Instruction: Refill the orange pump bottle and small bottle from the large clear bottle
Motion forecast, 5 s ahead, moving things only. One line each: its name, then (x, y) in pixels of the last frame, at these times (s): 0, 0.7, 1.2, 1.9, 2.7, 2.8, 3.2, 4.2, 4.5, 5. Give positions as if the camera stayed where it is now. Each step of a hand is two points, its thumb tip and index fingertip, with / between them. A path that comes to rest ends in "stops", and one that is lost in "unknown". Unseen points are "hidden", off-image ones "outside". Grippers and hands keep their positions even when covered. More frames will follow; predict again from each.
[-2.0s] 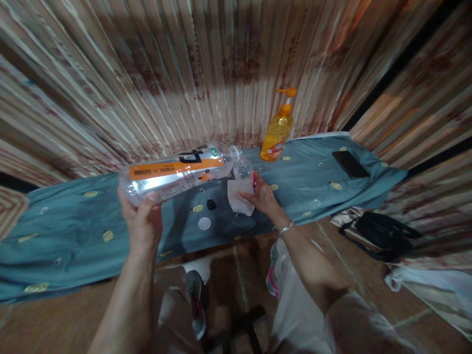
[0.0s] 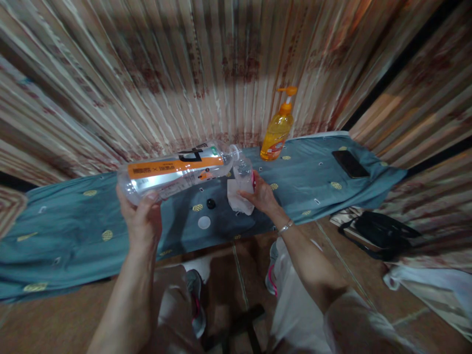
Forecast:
left hand: (162, 192)/(128, 163) (162, 192)/(127, 163) (162, 192)/(131, 165) (163, 192)/(128, 162) (162, 191)/(126, 162) (162, 192)/(131, 165) (161, 192)/(136, 170) stops

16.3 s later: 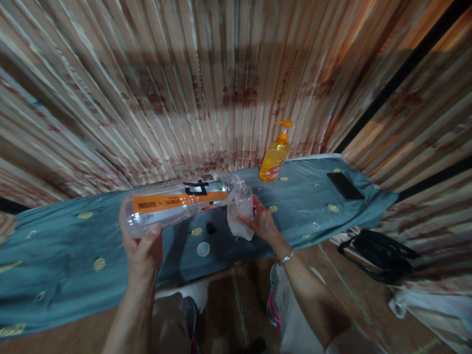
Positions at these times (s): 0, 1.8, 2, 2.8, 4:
left hand: (164, 221)/(131, 192) (166, 221)/(142, 195) (165, 221)/(144, 199) stops

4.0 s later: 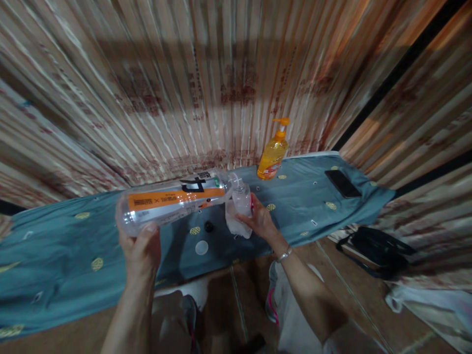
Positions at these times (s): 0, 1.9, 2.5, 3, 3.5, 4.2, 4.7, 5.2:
left hand: (161, 220)/(141, 198) (153, 212)/(158, 204) (163, 210)/(162, 195) (160, 211)/(153, 193) (158, 211)/(150, 190) (157, 214)/(137, 189) (155, 214)/(139, 192) (155, 213)/(144, 195)

